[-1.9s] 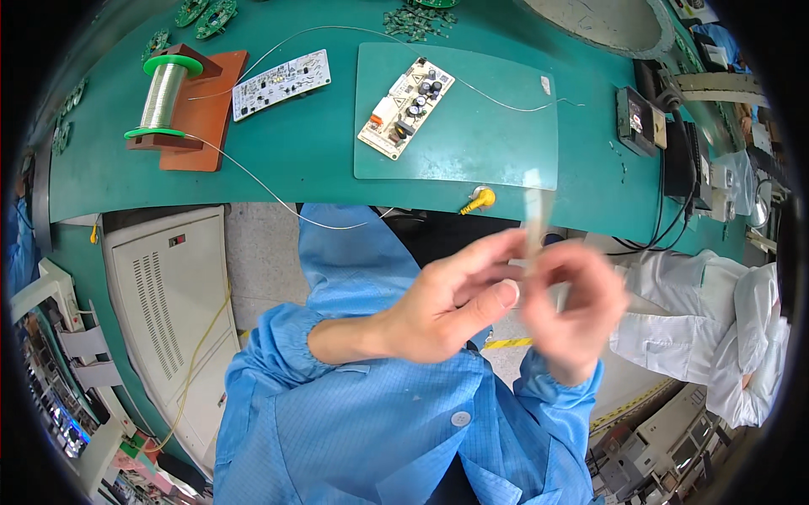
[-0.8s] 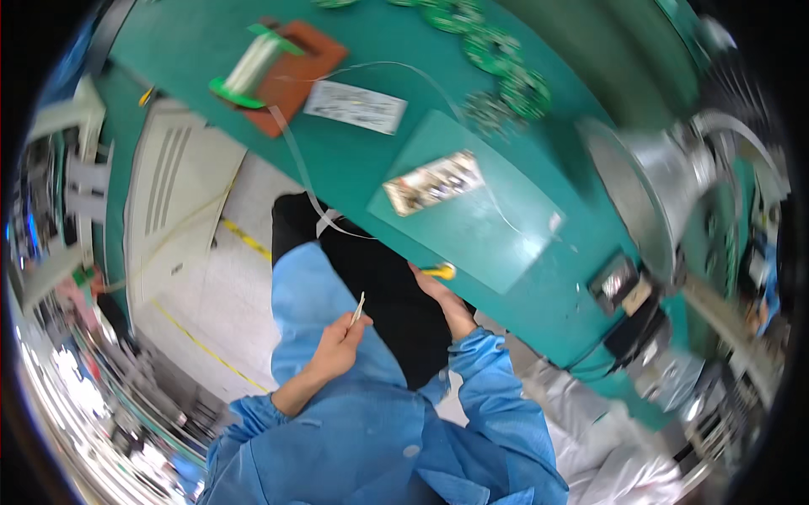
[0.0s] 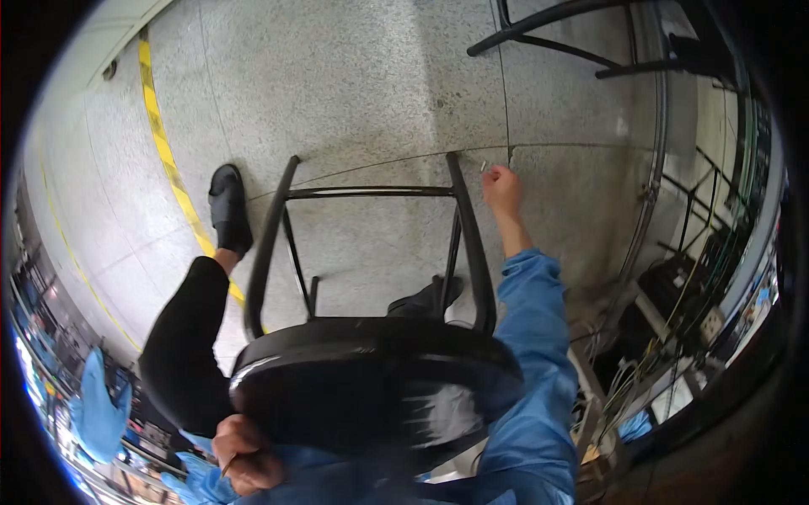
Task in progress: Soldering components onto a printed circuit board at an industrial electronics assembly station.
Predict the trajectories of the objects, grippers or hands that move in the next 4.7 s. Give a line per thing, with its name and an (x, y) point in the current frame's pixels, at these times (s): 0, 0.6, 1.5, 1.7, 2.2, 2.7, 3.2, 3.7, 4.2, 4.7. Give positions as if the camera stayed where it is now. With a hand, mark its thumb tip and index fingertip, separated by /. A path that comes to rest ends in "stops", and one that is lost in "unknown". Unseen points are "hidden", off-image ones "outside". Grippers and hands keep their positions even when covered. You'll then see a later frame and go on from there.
pale flat tweezers: (276, 483) (262, 413) outside outside outside outside outside (631, 487) (624, 480) hidden
blue grounding cord with clip: hidden hidden (442, 477) (448, 467) (441, 449) (331, 493) outside outside outside outside
left hand: (235, 465)/(252, 446) (279, 443)/(283, 427) outside outside outside outside outside (630, 492)/(632, 482) (627, 483)/(630, 475) outside
right hand: (485, 175)/(489, 170) (518, 232)/(520, 231) outside (557, 504)/(557, 482) (553, 481)/(559, 472) outside/(356, 490) outside outside outside outside

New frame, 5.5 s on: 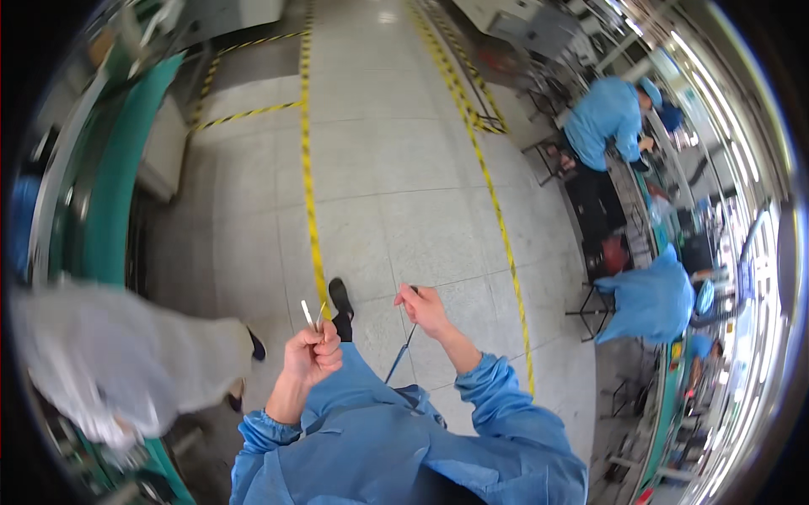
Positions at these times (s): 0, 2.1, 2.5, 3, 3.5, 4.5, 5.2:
pale flat tweezers: (312, 319) outside outside outside outside stops
blue grounding cord with clip: (402, 352) hidden hidden hidden outside stops
left hand: (320, 338)/(323, 343) outside outside outside outside stops
right hand: (405, 289)/(398, 309) outside outside outside outside outside outside

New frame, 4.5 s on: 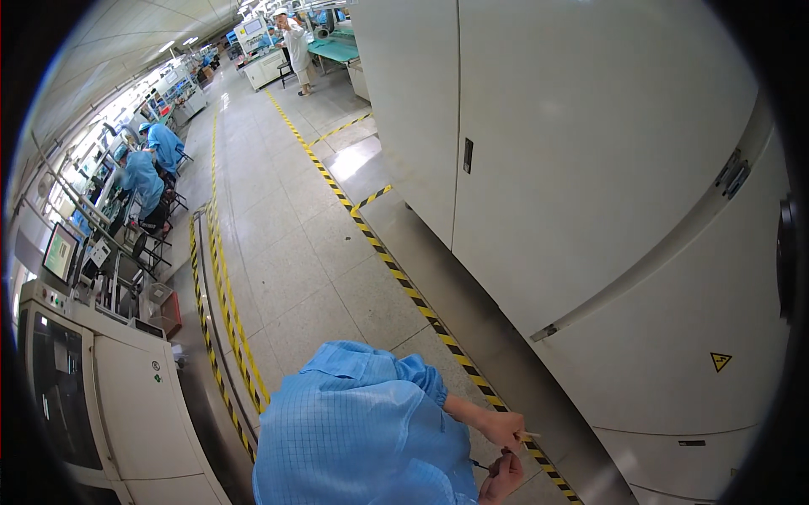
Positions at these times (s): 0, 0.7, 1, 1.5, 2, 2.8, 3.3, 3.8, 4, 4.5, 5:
pale flat tweezers: (528, 436) (509, 415) (510, 412) (507, 420) (514, 433) outside outside hidden hidden hidden hidden
blue grounding cord with clip: (479, 465) (461, 446) (459, 448) (458, 450) (467, 465) outside outside (498, 498) (504, 492) outside outside
left hand: (514, 448)/(504, 447) (494, 431)/(482, 428) (493, 428)/(483, 425) (491, 434)/(478, 429) (500, 453)/(486, 448) outside outside (539, 438)/(533, 437) (532, 314)/(526, 347) (550, 499)/(533, 498) outside
right hand: (510, 452)/(500, 456) (494, 432)/(489, 443) (490, 435)/(483, 441) (489, 439)/(479, 445) (496, 455)/(489, 463) outside outside (533, 486)/(526, 494) (539, 478)/(533, 490) (536, 498)/(528, 497) outside

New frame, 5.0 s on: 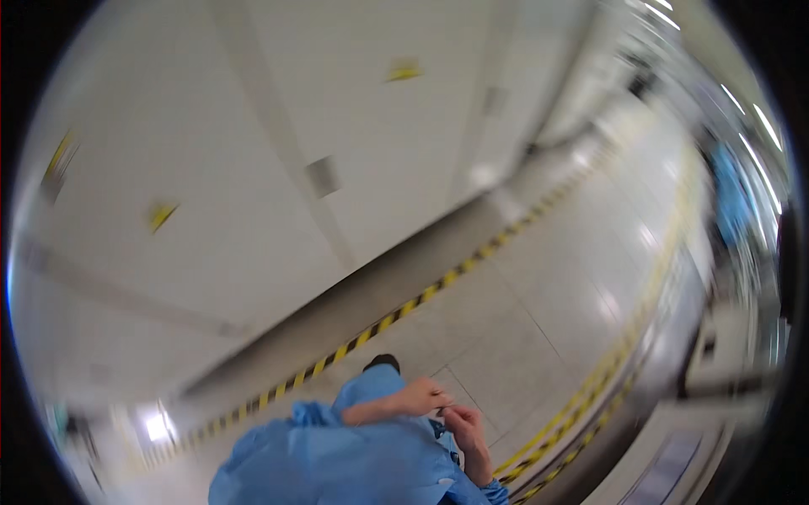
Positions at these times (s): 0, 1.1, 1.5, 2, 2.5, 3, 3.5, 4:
pale flat tweezers: hidden (630, 193) (643, 161) hidden hidden hidden (655, 90) (652, 87)
blue grounding cord with clip: (439, 427) (637, 212) (654, 173) (668, 151) (675, 139) (679, 133) (680, 123) (678, 115)
left hand: (451, 404)/(443, 408) (635, 200)/(630, 204) (647, 163)/(643, 165) (664, 142)/(661, 145) (657, 116)/(657, 117) (662, 100)/(662, 101) (655, 91)/(655, 92) (653, 90)/(653, 89)
right hand: (447, 409)/(439, 414) (635, 200)/(630, 203) (649, 163)/(646, 166) (667, 146)/(664, 147) (677, 137)/(675, 139) (685, 133)/(684, 134) (685, 124)/(684, 125) (683, 116)/(682, 117)

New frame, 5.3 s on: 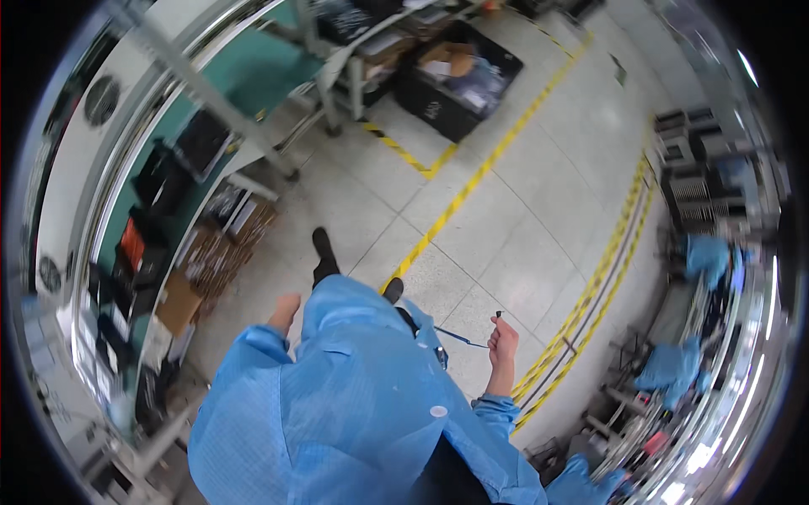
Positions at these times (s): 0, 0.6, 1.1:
blue grounding cord with clip: (459, 337) (448, 260) (439, 249)
left hand: (304, 287)/(304, 289) (142, 239)/(144, 244) (155, 234)/(156, 230)
right hand: (498, 321)/(494, 326) (457, 223)/(454, 228) (460, 222)/(460, 228)

